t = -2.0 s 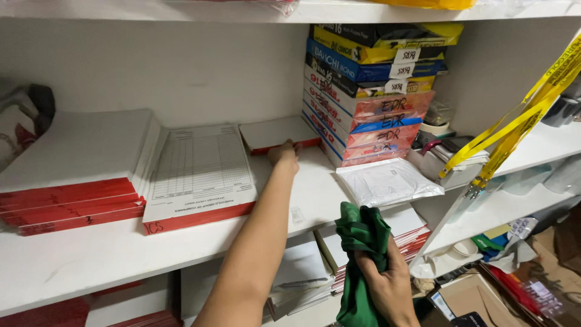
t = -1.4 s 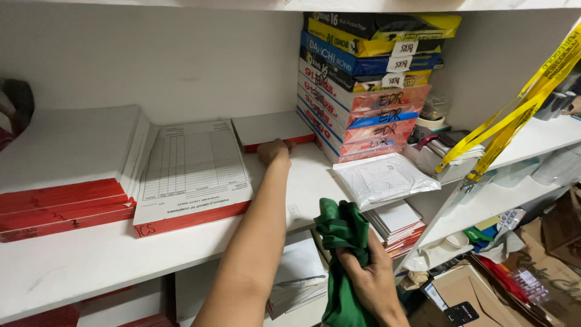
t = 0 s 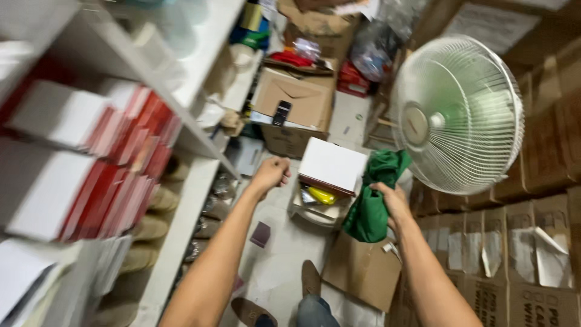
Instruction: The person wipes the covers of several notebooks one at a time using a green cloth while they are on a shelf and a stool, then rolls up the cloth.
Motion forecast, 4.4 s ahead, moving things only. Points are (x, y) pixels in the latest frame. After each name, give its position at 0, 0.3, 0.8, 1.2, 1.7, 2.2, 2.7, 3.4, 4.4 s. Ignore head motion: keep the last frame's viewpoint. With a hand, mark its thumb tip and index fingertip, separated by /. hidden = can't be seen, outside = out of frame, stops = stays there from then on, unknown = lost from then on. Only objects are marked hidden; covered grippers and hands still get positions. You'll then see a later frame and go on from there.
green cloth: (375, 195) (364, 201) (346, 205) (348, 180) (238, 133) outside (112, 229) outside outside
white notebook with red spine and tan back: (332, 164) (335, 165) (330, 162) (325, 155) (209, 137) outside outside outside outside
left hand: (291, 164)/(292, 174) (320, 175)/(300, 171) (315, 169)/(305, 169) (319, 171)/(313, 159) (210, 158)/(212, 146) outside outside unknown
right hand: (367, 190)/(374, 186) (353, 198)/(359, 192) (337, 205)/(344, 197) (345, 177)/(365, 162) (238, 145)/(253, 123) (48, 252)/(40, 207) (72, 188)/(86, 161) outside outside

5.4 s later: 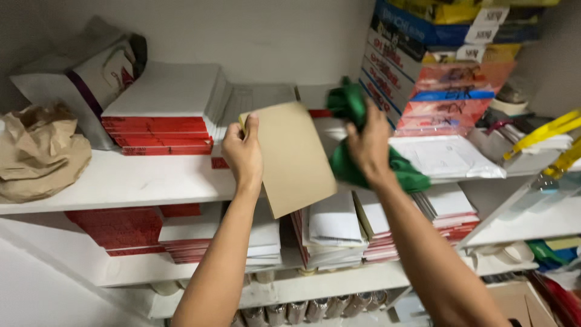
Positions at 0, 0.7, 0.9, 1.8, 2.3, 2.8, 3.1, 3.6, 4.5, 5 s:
green cloth: (363, 145) (335, 163) (326, 144) (382, 165) (393, 169) (373, 155) (373, 155) (373, 155) (360, 149) (397, 143)
white notebook with red spine and tan back: (290, 159) (276, 164) (286, 167) (277, 157) (288, 109) (338, 78) (345, 55) (331, 95) stops
left hand: (254, 122)/(253, 138) (241, 125)/(240, 132) (247, 126)/(245, 133) (319, 208)/(304, 164) (267, 91)/(263, 106) (335, 52)/(333, 48) (345, 40)/(339, 9) (328, 110)/(314, 108) (358, 104)/(345, 97) (355, 156)/(363, 115)
right hand: (350, 131)/(365, 106) (302, 178)/(294, 149) (291, 152)/(286, 127) (345, 167)/(347, 141) (342, 166)/(356, 138) (363, 102)/(385, 61) (360, 61)/(363, 46) (341, 99)/(340, 104) (365, 180)/(384, 145) (388, 163)/(432, 109)

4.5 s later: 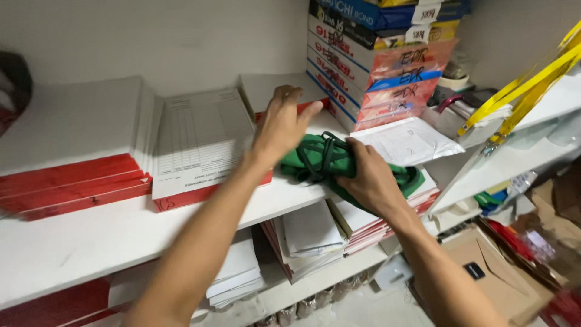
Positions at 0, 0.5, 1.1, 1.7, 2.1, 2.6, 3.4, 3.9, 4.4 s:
green cloth: (336, 163) (392, 166) (423, 170) (423, 179) (459, 187) (431, 189) (438, 212) (424, 189) (525, 197)
left hand: (318, 108)/(300, 99) (327, 166)/(328, 121) (398, 189)/(351, 132) (345, 158)/(343, 159) (338, 171)/(355, 178) (380, 197)/(365, 171) (374, 232)/(390, 197) (304, 132)/(292, 104) (416, 159)/(429, 132)
right hand: (339, 186)/(350, 144) (366, 171)/(404, 107) (398, 128)/(400, 114) (443, 124)/(431, 116) (489, 117)/(498, 99) (405, 165)/(401, 157) (446, 168)/(444, 156) (475, 211)/(477, 198) (460, 213)/(501, 180)

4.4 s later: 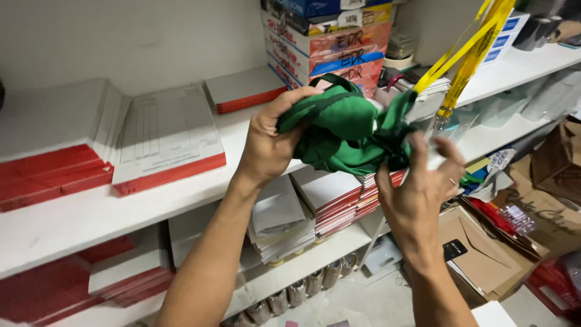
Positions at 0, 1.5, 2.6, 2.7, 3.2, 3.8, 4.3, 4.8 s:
green cloth: (345, 129) (294, 125) (307, 116) (299, 139) (308, 120) (303, 117) (265, 128) (294, 137)
left hand: (320, 122)/(323, 97) (221, 86)/(231, 79) (260, 66)/(255, 63) (243, 61)/(239, 62) (286, 46)/(256, 49) (280, 53)/(252, 53) (217, 53)/(194, 56) (290, 37)/(275, 27)
right hand: (385, 175)/(410, 141) (373, 201)/(375, 189) (326, 197)/(321, 192) (327, 217)/(319, 208) (314, 174)/(307, 159) (299, 169)/(297, 167) (324, 232)/(336, 233) (341, 190)/(381, 137)

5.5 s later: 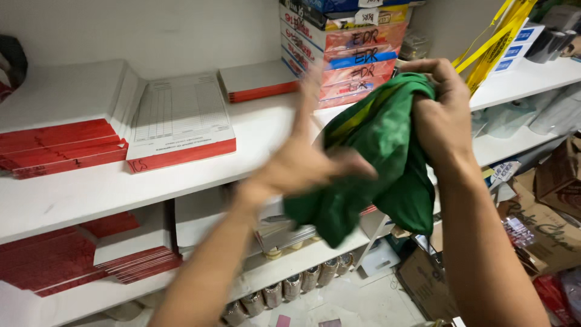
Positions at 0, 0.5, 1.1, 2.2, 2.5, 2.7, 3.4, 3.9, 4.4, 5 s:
green cloth: (377, 154) (352, 133) (409, 156) (361, 142) (367, 147) (384, 148) (286, 109) (285, 132) (348, 146) (357, 147)
left hand: (349, 158)/(319, 72) (327, 126)/(344, 100) (373, 175)/(374, 117) (335, 186)/(335, 147) (393, 193)/(340, 100) (393, 201)/(349, 113) (296, 106)/(283, 97) (284, 112)/(278, 96) (330, 177)/(337, 174) (286, 181)/(304, 106)
right hand: (419, 110)/(404, 76) (382, 162)/(392, 111) (438, 120)/(446, 72) (402, 119)/(415, 71) (396, 132)/(388, 100) (409, 98)/(409, 85) (311, 202)/(379, 131) (341, 211)/(341, 163) (396, 148)/(369, 85) (385, 154)/(380, 148)

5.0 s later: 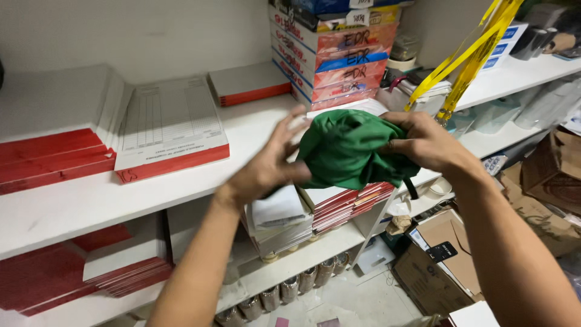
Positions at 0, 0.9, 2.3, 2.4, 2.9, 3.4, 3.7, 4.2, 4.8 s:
green cloth: (352, 150) (301, 124) (363, 200) (360, 205) (313, 146) (331, 166) (333, 184) (339, 156) (321, 167)
left hand: (283, 188)/(298, 110) (327, 151)/(310, 133) (353, 206)/(354, 209) (355, 217)/(356, 214) (297, 157)/(292, 151) (330, 182)/(331, 175) (344, 209)/(345, 199) (347, 197)/(321, 149) (334, 176)/(328, 172)
right hand: (381, 156)/(375, 150) (348, 171)/(370, 131) (352, 172)/(352, 170) (364, 144)/(360, 139) (350, 188)/(346, 187) (355, 179)/(365, 136) (365, 156)/(357, 145) (354, 158)/(355, 147) (352, 173)/(353, 162)

